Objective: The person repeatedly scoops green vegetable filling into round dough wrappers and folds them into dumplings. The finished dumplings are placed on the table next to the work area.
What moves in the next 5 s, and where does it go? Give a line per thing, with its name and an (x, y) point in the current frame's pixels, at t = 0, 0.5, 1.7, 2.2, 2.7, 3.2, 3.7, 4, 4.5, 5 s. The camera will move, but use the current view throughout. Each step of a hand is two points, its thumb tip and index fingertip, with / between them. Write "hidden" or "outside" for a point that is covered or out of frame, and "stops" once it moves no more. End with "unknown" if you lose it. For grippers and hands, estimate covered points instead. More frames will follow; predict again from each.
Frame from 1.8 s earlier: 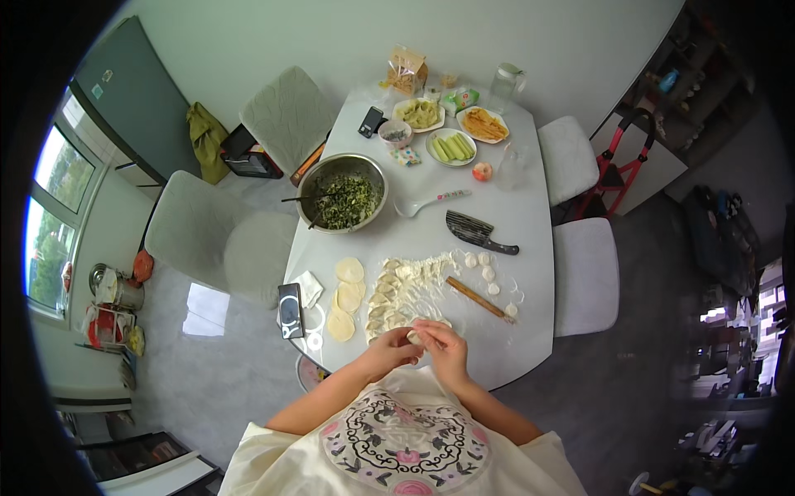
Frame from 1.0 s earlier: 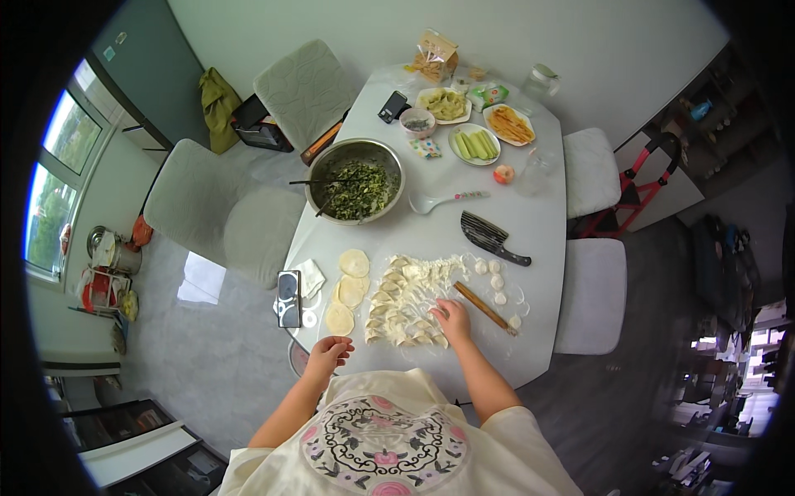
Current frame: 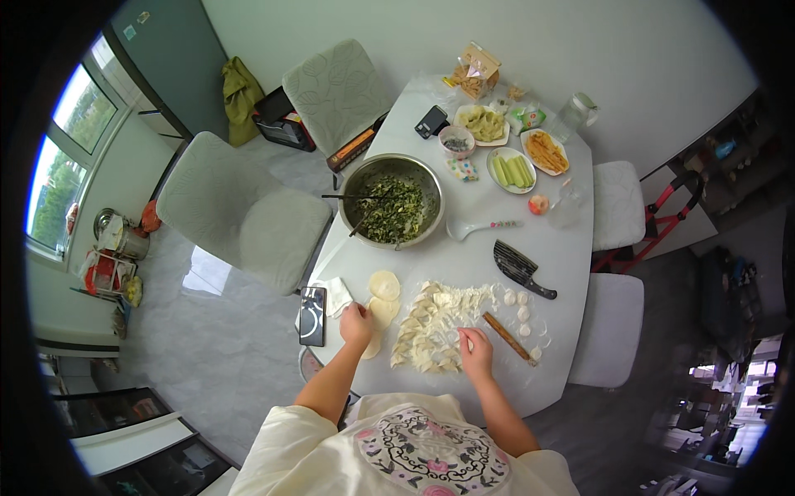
round dough wrapper: (378, 312) (385, 314) (387, 272) (383, 260) (393, 219) (396, 222) stops
small metal spoon: hidden (404, 240) (408, 231) (416, 227) (401, 220) (414, 211) (407, 224) stops
left hand: (369, 312)/(361, 312) (376, 312)/(375, 313) (376, 268)/(388, 267) (367, 254)/(380, 251) (372, 216)/(387, 209) stops
right hand: (462, 334)/(460, 330) (409, 261)/(406, 245) (418, 227)/(415, 231) (441, 213)/(431, 222) (411, 250)/(407, 232) (432, 236)/(429, 221) (425, 259)/(416, 241) (429, 255)/(420, 238) (429, 252)/(423, 234) (431, 246)/(426, 231)

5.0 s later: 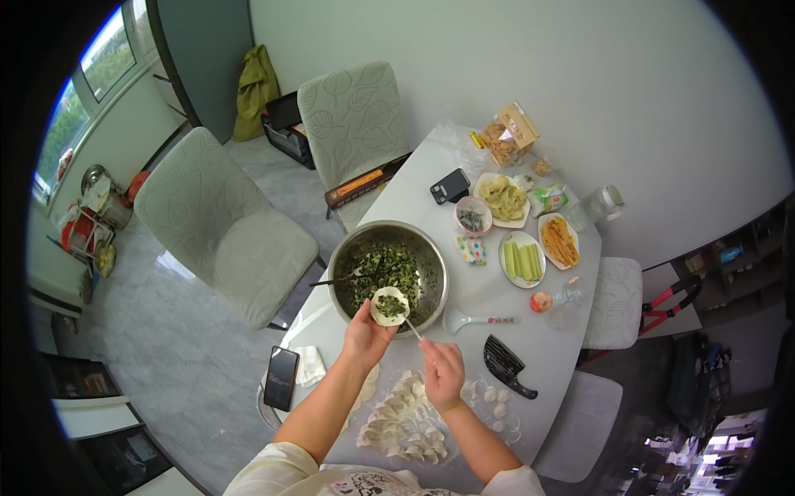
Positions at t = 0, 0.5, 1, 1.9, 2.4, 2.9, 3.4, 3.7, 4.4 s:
round dough wrapper: (390, 306) (374, 315) (352, 337) (408, 394) (414, 423) (409, 428) (403, 436) (409, 443) (415, 448)
small metal spoon: (409, 324) (418, 309) (387, 319) (389, 330) stops
left hand: (366, 299)/(386, 293) (355, 306)/(371, 299) (331, 329)/(354, 322) (396, 389)/(417, 375) (423, 428)/(433, 402) (426, 438)/(433, 395) (421, 441)/(429, 407) (427, 448)/(427, 425) (425, 451)/(426, 433)
right hand: (426, 354)/(424, 338) (447, 332)/(437, 321) (381, 344)/(383, 325) (417, 396)/(426, 393) (431, 420)/(436, 410) (425, 430)/(424, 422) (421, 444)/(422, 439) (423, 451)/(425, 448) (420, 449)/(418, 443)

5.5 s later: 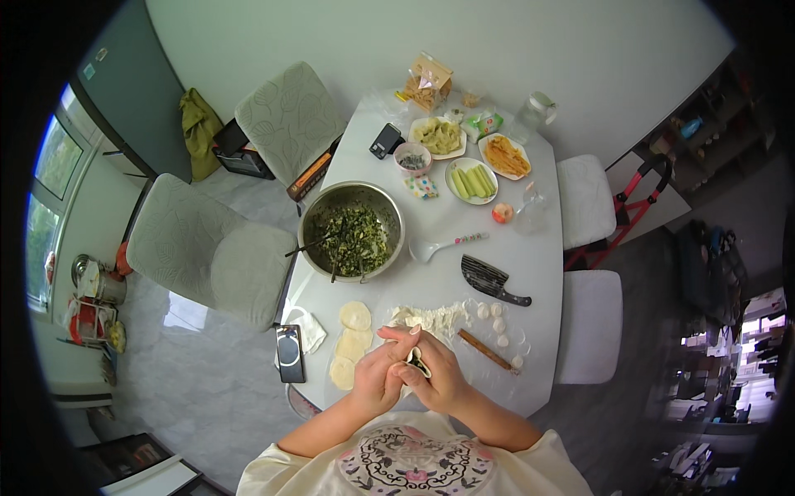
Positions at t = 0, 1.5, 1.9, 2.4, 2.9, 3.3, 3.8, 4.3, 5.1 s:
round dough wrapper: (415, 365) hidden (426, 389) (439, 398) (442, 395) (445, 393) hidden hidden (441, 391)
left hand: (407, 363)/(414, 329) (409, 382)/(429, 350) (434, 390)/(420, 345) (435, 394)/(441, 400) (436, 414)/(438, 418) (429, 379)/(441, 393) (437, 416)/(442, 416) (435, 439)/(440, 431) (449, 407)/(455, 369)
right hand: (395, 369)/(393, 332) (403, 397)/(386, 372) (437, 382)/(409, 357) (441, 402)/(411, 361) (440, 423)/(413, 392) (451, 399)/(420, 361) (441, 419)/(420, 389) (433, 448)/(426, 408) (468, 395)/(474, 381)

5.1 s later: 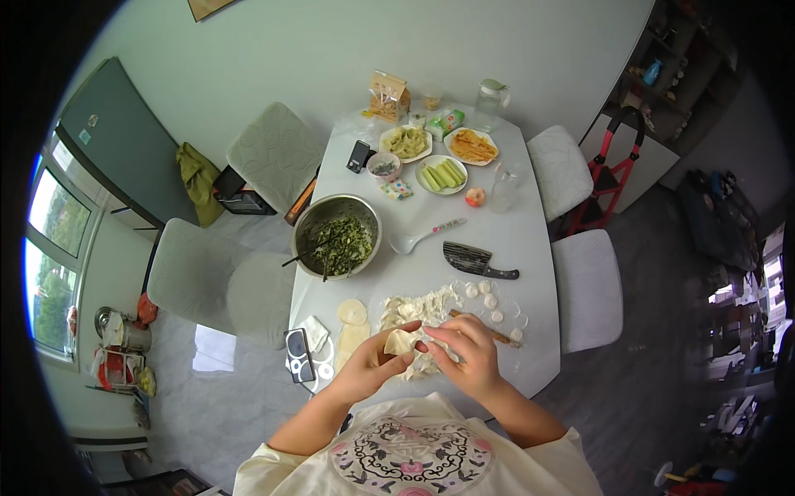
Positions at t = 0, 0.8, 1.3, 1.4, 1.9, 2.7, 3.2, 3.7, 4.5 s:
round dough wrapper: (404, 343) (409, 395) (416, 399) (416, 398) (412, 400) (406, 398) (409, 389) (412, 397) (410, 398)
left hand: (413, 358)/(419, 326) (415, 403)/(419, 362) (417, 404)/(425, 366) (417, 405)/(425, 366) (416, 403)/(427, 365) (413, 405)/(422, 363) (424, 397)/(424, 374) (423, 401)/(424, 381) (420, 398)/(420, 390)
right hand: (429, 345)/(429, 328) (431, 399)/(434, 388) (434, 400)/(437, 397) (435, 400)/(437, 397) (430, 399)/(429, 394) (424, 399)/(420, 393) (425, 392)/(421, 385) (421, 391)/(416, 384) (411, 390)/(403, 380)

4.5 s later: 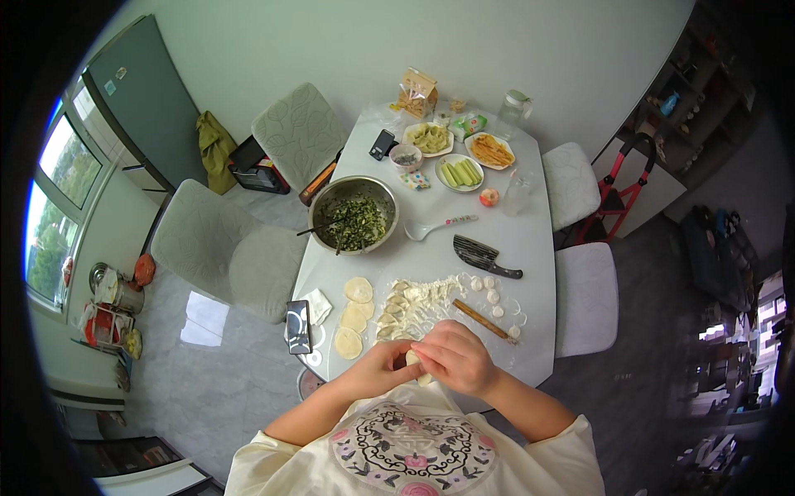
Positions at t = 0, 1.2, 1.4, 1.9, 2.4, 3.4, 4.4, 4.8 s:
round dough wrapper: (417, 366) (416, 345) (412, 343) (414, 343) (420, 349) (422, 324) (417, 315) hidden
round dough wrapper: (353, 320) (353, 320) (353, 320) (353, 320) (353, 320) (353, 320) (352, 319) (341, 295)
left hand: (426, 368)/(425, 362) (425, 349)/(430, 329) (422, 352)/(426, 328) (424, 356)/(426, 340) (423, 358)/(427, 343) (372, 357)/(378, 357) (348, 324)/(342, 321) (338, 301)/(345, 299)
right hand: (421, 357)/(416, 343) (424, 335)/(413, 321) (422, 334)/(412, 320) (422, 346)/(414, 330) (417, 347)/(412, 338) (421, 322)/(422, 320) (427, 317)/(426, 310) (368, 266)/(362, 249)

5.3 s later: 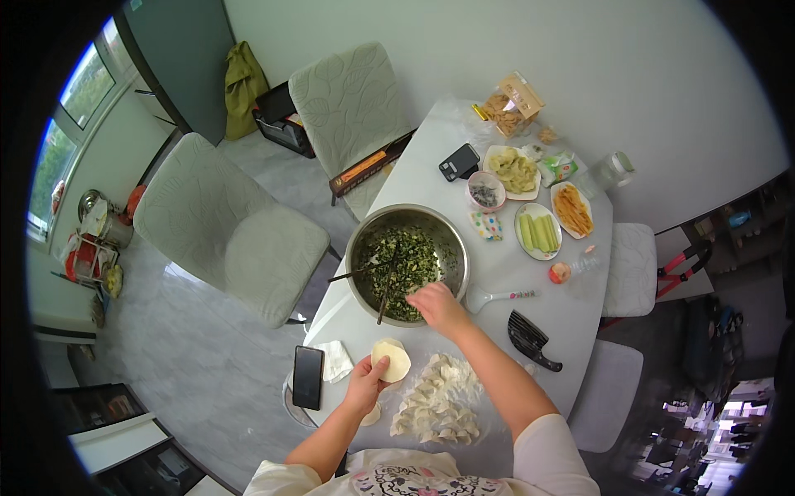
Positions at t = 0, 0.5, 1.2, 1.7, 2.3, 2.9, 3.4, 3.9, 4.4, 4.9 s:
round dough wrapper: (390, 362) (391, 344) (395, 335) (406, 286) (410, 290) (413, 294) (397, 295) (391, 314) (417, 343) (438, 372)
small metal spoon: (409, 298) (422, 302) (435, 297) (424, 296) (443, 294) (434, 304) (449, 288) (420, 307) (427, 313) (427, 313)
left hand: (384, 357)/(394, 355) (384, 341)/(393, 341) (377, 329)/(388, 323) (385, 282)/(400, 273) (384, 277)/(406, 273) (382, 275)/(412, 279) (370, 281)/(392, 279) (368, 297)/(390, 298) (426, 355)/(429, 328) (441, 381)/(441, 339)
right hand: (415, 305)/(412, 301) (435, 306)/(431, 303) (465, 287)/(454, 294) (438, 326)/(435, 313) (462, 322)/(458, 307) (455, 338)/(447, 323) (454, 316)/(452, 303) (421, 334)/(421, 316) (429, 353)/(432, 348) (440, 371)/(448, 362)

